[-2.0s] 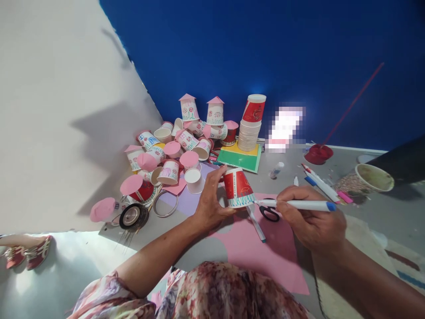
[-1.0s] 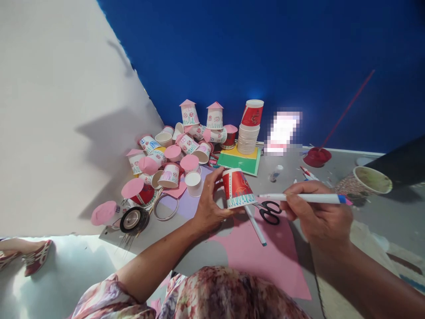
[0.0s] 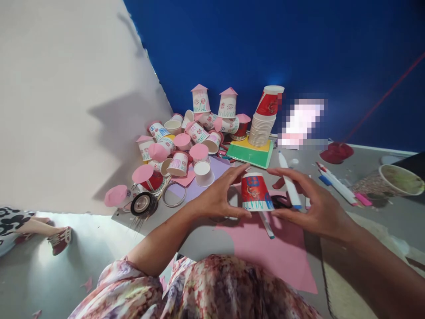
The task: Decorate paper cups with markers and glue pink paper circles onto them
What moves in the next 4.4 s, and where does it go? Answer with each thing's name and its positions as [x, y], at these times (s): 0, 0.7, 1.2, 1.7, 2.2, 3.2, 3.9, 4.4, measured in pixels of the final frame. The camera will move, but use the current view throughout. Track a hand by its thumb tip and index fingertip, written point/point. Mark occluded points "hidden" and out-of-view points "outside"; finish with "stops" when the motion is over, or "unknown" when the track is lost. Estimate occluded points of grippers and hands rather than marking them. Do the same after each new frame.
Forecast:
red paper cup with marker drawings: [256, 192] [247, 188] [249, 189] [250, 186] [252, 187] [255, 181] [261, 184] [251, 182]
white marker with blue end: [290, 182] [300, 216] [297, 212] [306, 211] [309, 208] [342, 195] [289, 178] [327, 202]
left hand: [252, 220]/[252, 163] [252, 210]/[256, 165] [253, 212]/[255, 166] [253, 211]/[255, 165] [251, 208]/[254, 165] [250, 204]/[244, 159] [247, 212]/[249, 159] [251, 204]/[248, 161]
right hand: [270, 208]/[270, 172] [279, 212]/[270, 213] [281, 209]/[273, 210] [285, 207]/[278, 208] [287, 205]/[281, 206] [310, 192]/[303, 179] [271, 213]/[274, 166] [296, 199]/[289, 185]

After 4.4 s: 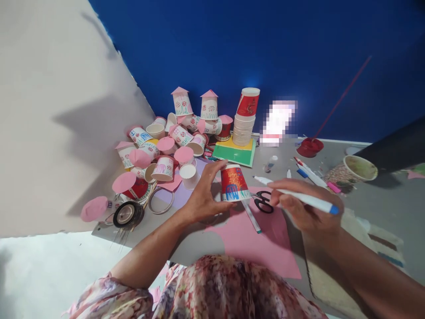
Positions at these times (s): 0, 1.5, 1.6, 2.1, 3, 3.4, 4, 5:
white marker with blue end: [299, 197] [288, 201] [292, 200] [296, 196] [303, 194] [303, 194] [303, 192] [310, 186]
right hand: [274, 196]/[266, 184] [269, 199]/[267, 204] [271, 197]/[270, 202] [275, 193]/[274, 200] [280, 190]/[279, 199] [281, 189]/[279, 199] [284, 186]/[282, 197] [290, 181]/[288, 192]

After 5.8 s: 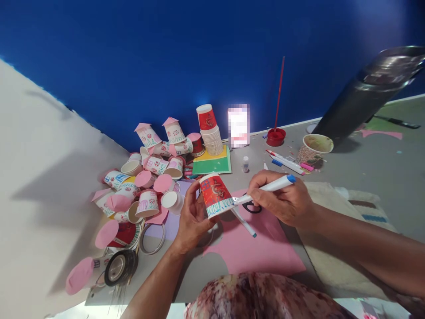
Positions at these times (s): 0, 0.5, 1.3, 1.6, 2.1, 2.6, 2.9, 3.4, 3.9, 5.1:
red paper cup with marker drawings: [215, 195] [217, 195] [212, 196] [201, 199] [222, 201] [221, 201] [222, 202] [225, 199] [219, 173] [218, 177]
white marker with blue end: [266, 189] [267, 189] [273, 176] [264, 180] [252, 179] [251, 180] [248, 182] [245, 178] [263, 153] [256, 158]
left hand: [220, 217]/[202, 182] [222, 217]/[202, 181] [215, 222]/[204, 181] [198, 220]/[209, 186] [223, 222]/[208, 186] [221, 217]/[204, 186] [219, 217]/[214, 193] [217, 215]/[218, 196] [217, 184]/[219, 163] [175, 199]/[177, 188]
right hand: [249, 189]/[252, 199] [250, 190]/[253, 199] [257, 177]/[247, 177] [247, 182]/[240, 179] [241, 184]/[236, 175] [241, 185]/[237, 178] [236, 192]/[233, 180] [235, 198]/[231, 176] [253, 176]/[248, 148] [257, 166]/[254, 163]

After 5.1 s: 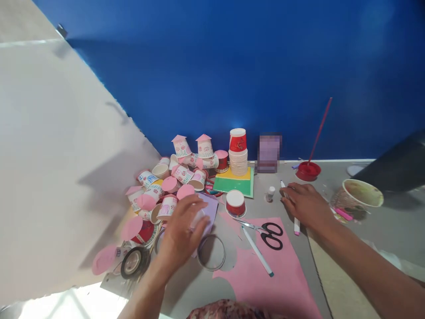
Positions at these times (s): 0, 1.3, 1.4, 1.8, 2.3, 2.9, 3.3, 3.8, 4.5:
white marker with blue end: [284, 187] [290, 193] stops
black-handled scissors: [263, 231] [275, 229] [281, 232] [346, 253] [363, 252] [357, 250] [350, 238] [369, 259] [369, 259]
white marker with teal end: [258, 252] [258, 252] [262, 253] [229, 232] [223, 233] stops
thin metal ring: [211, 253] [211, 253] [211, 253] [213, 251] [215, 249] [229, 244] [271, 231] [269, 231] [268, 227]
left hand: [201, 214]/[204, 204] [259, 273]/[273, 263] [261, 269]/[270, 268] [233, 248]/[239, 250] [215, 254]/[217, 250] [228, 261]/[232, 263] [269, 244]/[271, 249] [259, 257]/[267, 260] [258, 258]/[268, 252]
right hand: [284, 196]/[281, 192] [285, 236]/[289, 236] [294, 242]/[298, 242] [362, 269]/[373, 277] [373, 265]/[380, 274] [370, 263]/[373, 267] [360, 252]/[358, 252] [287, 253]/[286, 250] [279, 241]/[282, 249]

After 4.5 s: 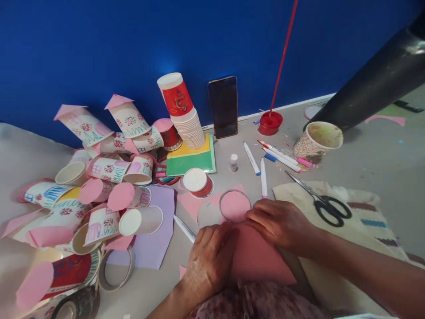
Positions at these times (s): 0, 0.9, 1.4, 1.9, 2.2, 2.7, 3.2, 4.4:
left hand: [229, 247]/[239, 235] [227, 245]/[237, 231] [234, 246]/[238, 227] [235, 250]/[240, 236] [234, 250]/[239, 237] [234, 250]/[238, 238] [240, 254]/[238, 229] [236, 247]/[240, 236]
right hand: [248, 218]/[252, 223] [247, 217]/[252, 221] [258, 216]/[256, 220] [256, 220]/[249, 219] [255, 221]/[248, 220] [253, 220]/[248, 219] [251, 216]/[247, 219] [256, 218]/[251, 223]

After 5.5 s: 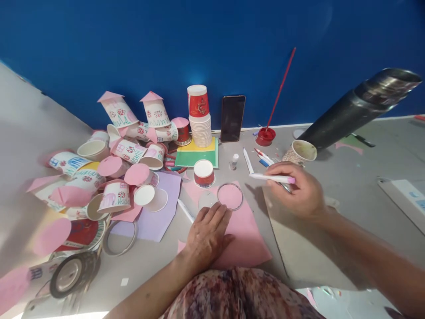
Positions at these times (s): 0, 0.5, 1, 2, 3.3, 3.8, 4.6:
white marker with blue end: [248, 161] [248, 161] [244, 155] [247, 189] [242, 188] [239, 188] [244, 183]
white marker with pink end: [273, 178] [263, 176] [261, 174] [256, 169] stops
right hand: [268, 179]/[263, 178] [263, 179]/[255, 176] [245, 169]/[249, 165] [241, 191]/[235, 191] [238, 187]/[239, 190] [234, 187]/[240, 194] [239, 182]/[237, 184]

